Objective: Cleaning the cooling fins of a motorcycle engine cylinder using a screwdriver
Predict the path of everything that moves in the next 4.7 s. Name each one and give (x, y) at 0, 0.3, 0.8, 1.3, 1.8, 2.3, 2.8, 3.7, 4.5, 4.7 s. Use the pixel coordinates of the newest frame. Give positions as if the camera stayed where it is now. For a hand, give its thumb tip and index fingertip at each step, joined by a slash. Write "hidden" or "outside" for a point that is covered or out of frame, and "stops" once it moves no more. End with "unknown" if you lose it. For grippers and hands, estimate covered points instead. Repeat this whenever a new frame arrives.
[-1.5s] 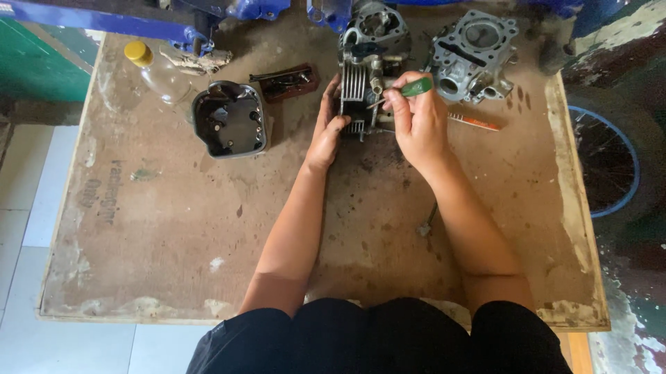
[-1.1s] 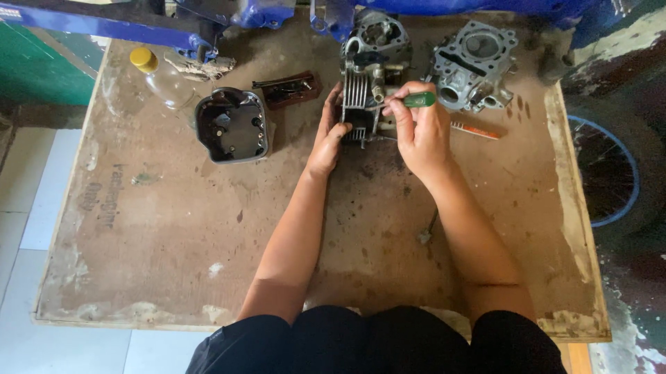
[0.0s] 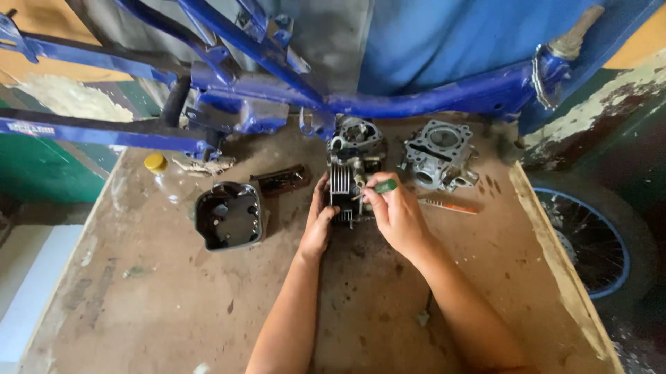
green-handled screwdriver: (377, 190) (379, 194) (381, 189) (383, 188) (380, 188) (385, 188) (383, 185) (390, 177) (380, 188) (385, 185)
right hand: (366, 191)/(370, 185) (368, 196)/(371, 189) (372, 190)/(374, 184) (376, 187)/(378, 181) (369, 189)/(372, 183) (378, 187)/(380, 181) (373, 185)/(378, 180) (382, 176)/(385, 171) (372, 186)/(375, 180) (375, 188)/(378, 180)

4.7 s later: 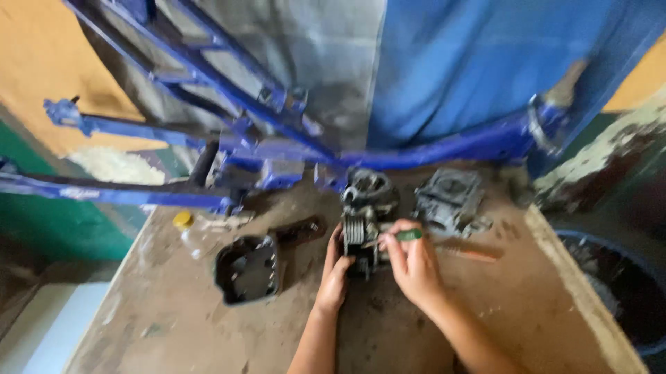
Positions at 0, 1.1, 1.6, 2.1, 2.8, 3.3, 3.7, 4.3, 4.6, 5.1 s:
green-handled screwdriver: (398, 237) (383, 247) (387, 247) (393, 245) (392, 246) (394, 245) (395, 242) (402, 237) (394, 240) (391, 240)
right hand: (387, 239)/(390, 232) (375, 249)/(377, 243) (378, 250)/(379, 241) (380, 245)/(383, 241) (383, 245)/(385, 242) (386, 245)/(388, 239) (389, 241)/(391, 235) (389, 237)/(394, 230) (384, 238)/(389, 231) (381, 240)/(386, 232)

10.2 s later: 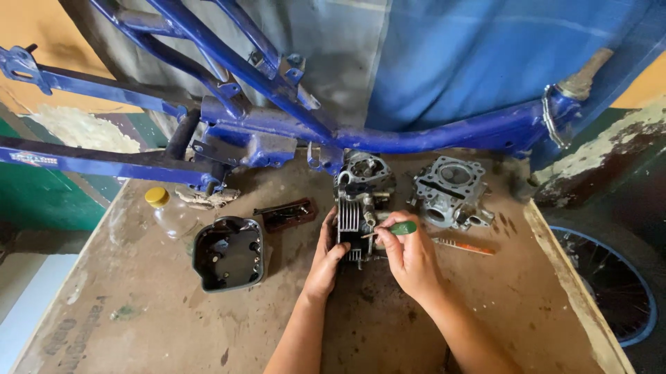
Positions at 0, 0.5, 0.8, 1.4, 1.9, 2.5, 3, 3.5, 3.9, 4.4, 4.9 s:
right hand: (383, 230)/(387, 223) (388, 227)/(392, 222) (391, 224)/(394, 219) (394, 223)/(397, 217) (394, 225)/(396, 219) (390, 226)/(393, 220) stops

